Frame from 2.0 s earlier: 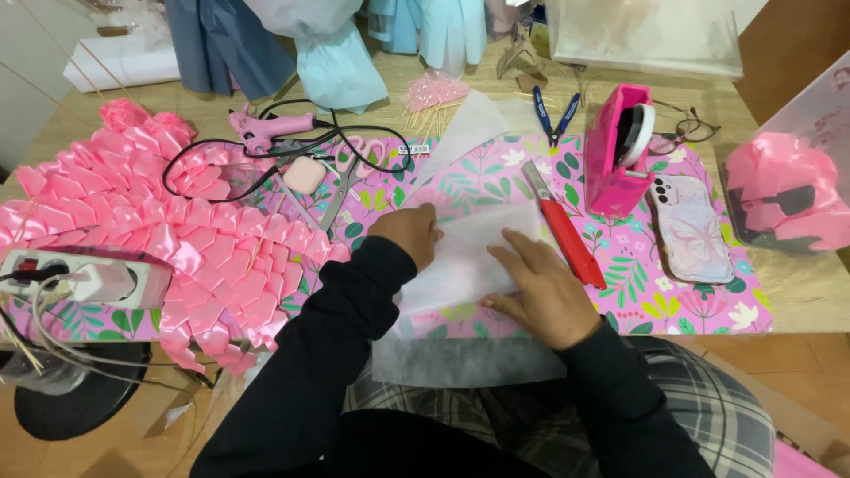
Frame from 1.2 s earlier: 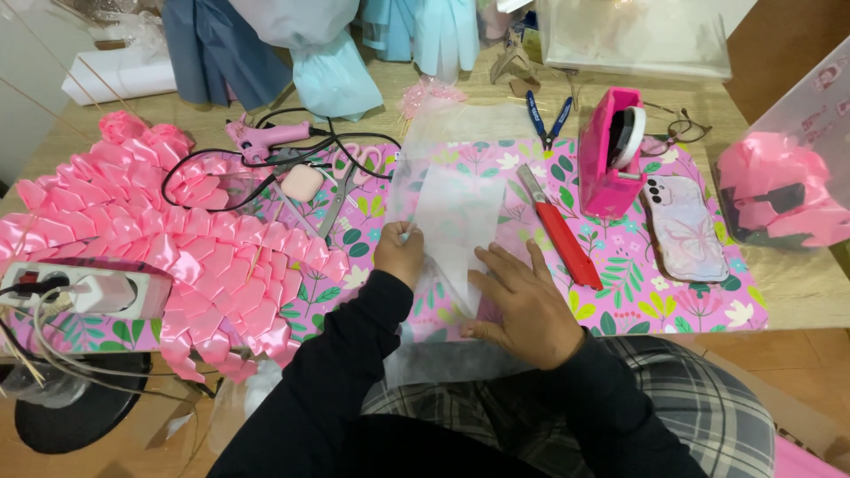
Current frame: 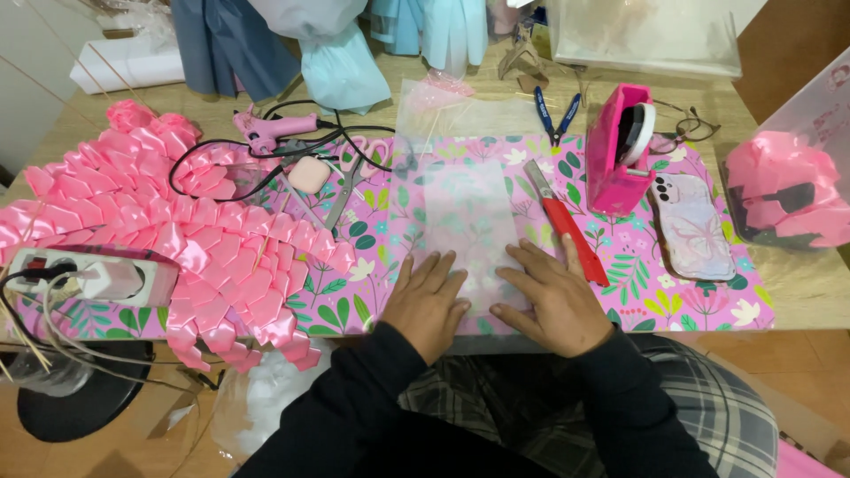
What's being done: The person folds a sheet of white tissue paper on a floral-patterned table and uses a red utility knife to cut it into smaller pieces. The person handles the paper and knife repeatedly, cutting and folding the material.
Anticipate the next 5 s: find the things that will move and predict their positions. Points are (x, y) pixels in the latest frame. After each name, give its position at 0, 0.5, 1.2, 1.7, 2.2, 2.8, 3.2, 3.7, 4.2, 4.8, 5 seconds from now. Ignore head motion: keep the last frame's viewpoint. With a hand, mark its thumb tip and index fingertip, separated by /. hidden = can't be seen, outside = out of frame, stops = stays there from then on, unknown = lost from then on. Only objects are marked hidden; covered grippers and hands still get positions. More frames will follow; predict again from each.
left hand: (469, 304)/(465, 272) (469, 316)/(462, 271) (464, 307)/(429, 254) (459, 301)/(431, 255) (461, 302)/(431, 254) (457, 299)/(434, 255) (451, 297)/(434, 256) (488, 253)/(476, 212) (478, 247)/(470, 214) (476, 248)/(468, 215) (487, 256)/(472, 217)
right hand: (497, 309)/(499, 273) (505, 293)/(503, 268) (489, 296)/(485, 269) (486, 290)/(481, 260) (479, 287)/(474, 259) (480, 286)/(473, 259) (481, 286)/(472, 260) (482, 286)/(478, 266) (495, 282)/(480, 256) (490, 287)/(484, 251) (479, 286)/(486, 246)

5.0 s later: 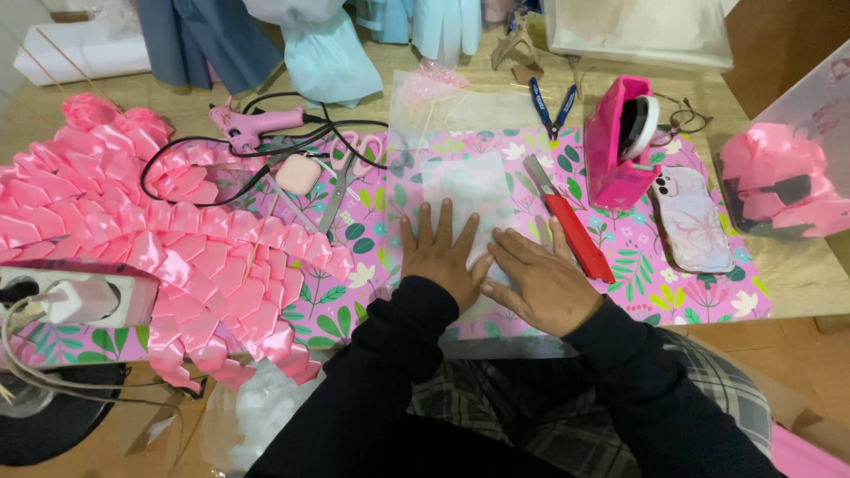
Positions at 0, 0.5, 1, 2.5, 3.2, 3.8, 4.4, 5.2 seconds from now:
red utility knife: (568, 223) hidden hidden (574, 229) (564, 386) (562, 381) (554, 374) (548, 357)
right hand: (484, 286)/(487, 244) (466, 210)/(488, 182) (467, 200)/(493, 166) (573, 276)/(589, 224) (566, 434)/(565, 373) (568, 429)/(568, 369) (550, 402)/(558, 340) (540, 385)/(530, 360)

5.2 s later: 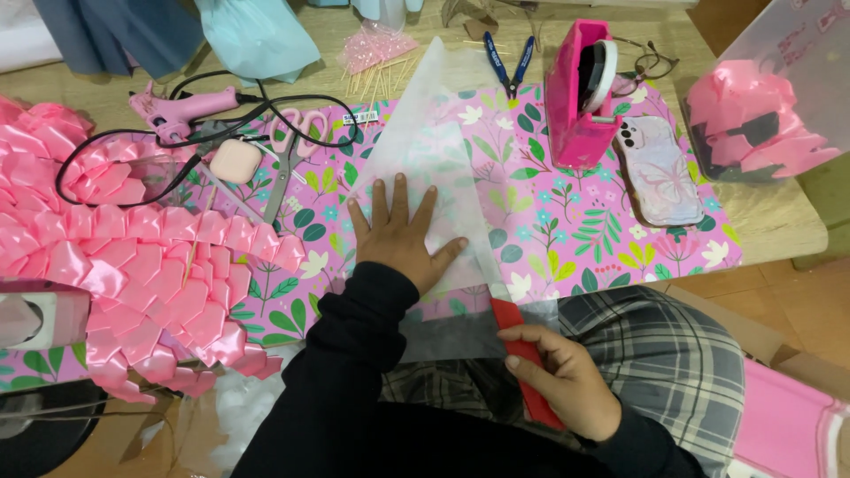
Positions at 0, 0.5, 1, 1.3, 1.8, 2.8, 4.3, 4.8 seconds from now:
red utility knife: (514, 332) (518, 329) (514, 325) (522, 329) (507, 317) (505, 304) (503, 290) (508, 285)
left hand: (464, 241)/(432, 190) (472, 252)/(432, 189) (475, 253)/(432, 187) stops
right hand: (510, 360)/(499, 336) (519, 390)/(517, 321) (522, 378)/(510, 326) (529, 383)/(525, 321) (511, 372)/(507, 317) (506, 359)/(511, 306) (509, 337)/(510, 285) (512, 334)/(514, 281)

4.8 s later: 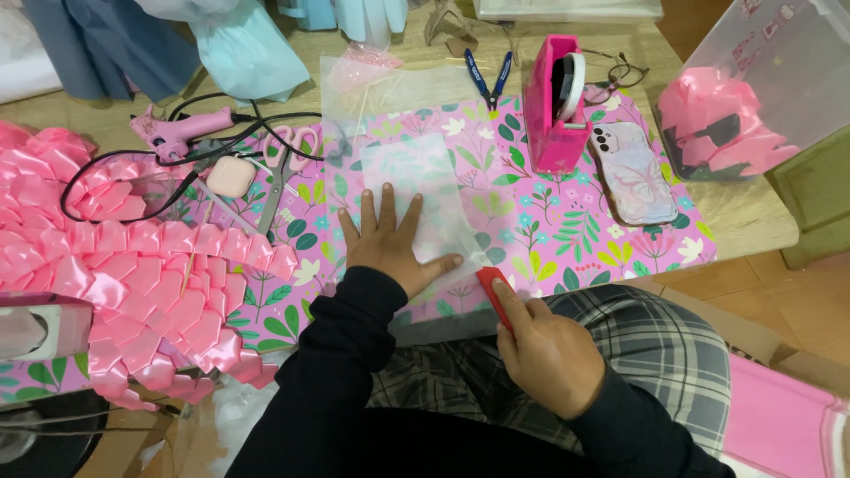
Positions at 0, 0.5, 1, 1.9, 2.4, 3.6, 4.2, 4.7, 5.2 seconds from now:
red utility knife: (493, 284) (495, 282) (498, 277) (496, 260) (490, 241) (466, 164) (475, 147) (441, 172) (451, 177)
folded white tissue paper: (418, 215) (418, 214) (418, 215) (418, 212) (419, 214) (417, 212) (416, 201) (345, 206) (385, 264)
left hand: (463, 259)/(418, 194) (463, 258)/(417, 195) (463, 260)/(418, 195) (463, 258)/(418, 194) (463, 256)/(417, 197) (460, 257)/(414, 197) (426, 226)/(416, 198) (305, 242)/(332, 238) (379, 301)/(381, 263)
right hand: (499, 331)/(499, 280) (505, 333)/(504, 281) (513, 321)/(500, 278) (507, 300)/(509, 264) (502, 276)/(499, 248) (478, 191)/(475, 165) (486, 176)/(484, 145) (464, 194)/(458, 167) (458, 387)/(429, 277)

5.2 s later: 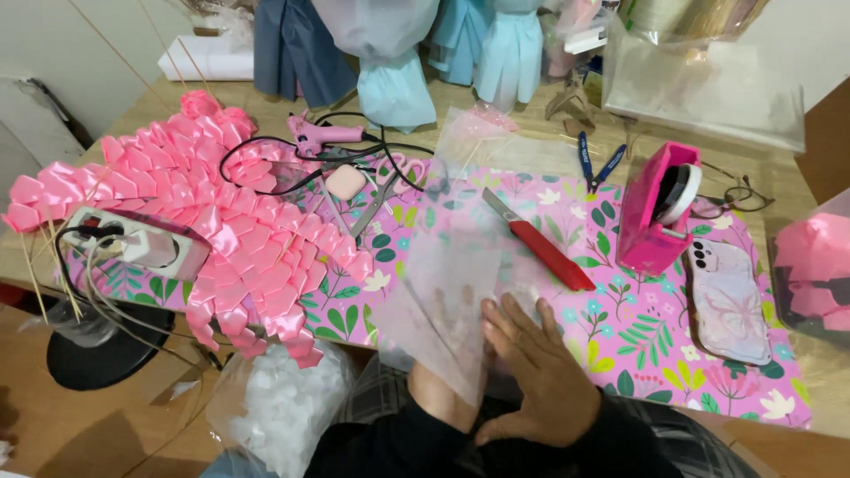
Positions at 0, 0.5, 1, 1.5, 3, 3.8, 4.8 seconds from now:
folded white tissue paper: (449, 299) (483, 317) (473, 321) (464, 306) (469, 303) (468, 312) (539, 361)
left hand: (431, 329)/(444, 296) (437, 352)/(485, 336) (425, 374)/(420, 356) (423, 359)/(420, 345) (444, 330)/(421, 283) (435, 335)/(427, 324) (442, 299)/(442, 273)
right hand: (478, 439)/(486, 324) (519, 373)/(505, 363) (510, 335)/(510, 328) (500, 307)/(508, 278) (496, 298)/(496, 287) (462, 341)/(474, 330) (514, 324)/(506, 317)

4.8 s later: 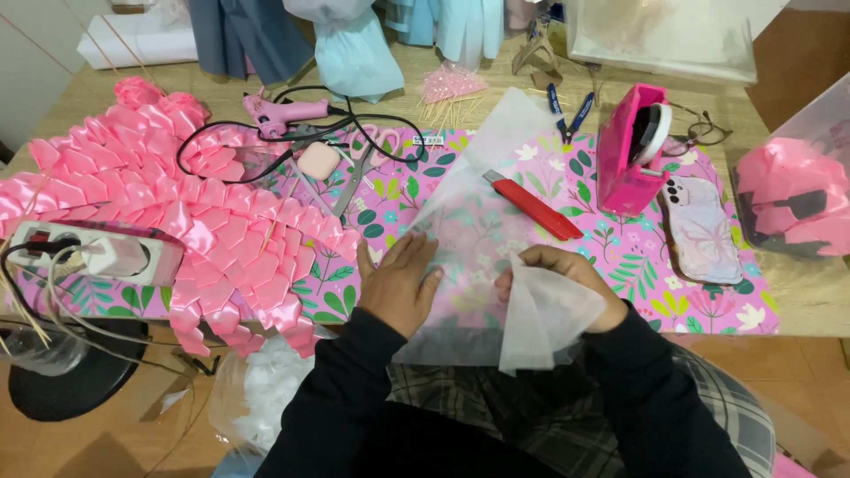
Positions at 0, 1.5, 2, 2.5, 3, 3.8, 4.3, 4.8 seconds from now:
folded white tissue paper: (545, 315) (506, 259) (484, 235) (479, 239) (491, 246) (488, 254) (492, 253) (500, 255)
left hand: (440, 269)/(435, 244) (524, 306)/(498, 229) (483, 263)/(466, 212) (442, 255)/(418, 213) (467, 274)/(476, 256) (471, 283)/(456, 255) (481, 289)/(466, 257) (479, 289)/(467, 258)
right hand: (516, 283)/(507, 278) (490, 223)/(492, 227) (491, 223)/(492, 226) (515, 233)/(513, 212) (533, 235)/(523, 228) (503, 282)/(502, 255) (518, 277)/(521, 246) (564, 289)/(553, 262)

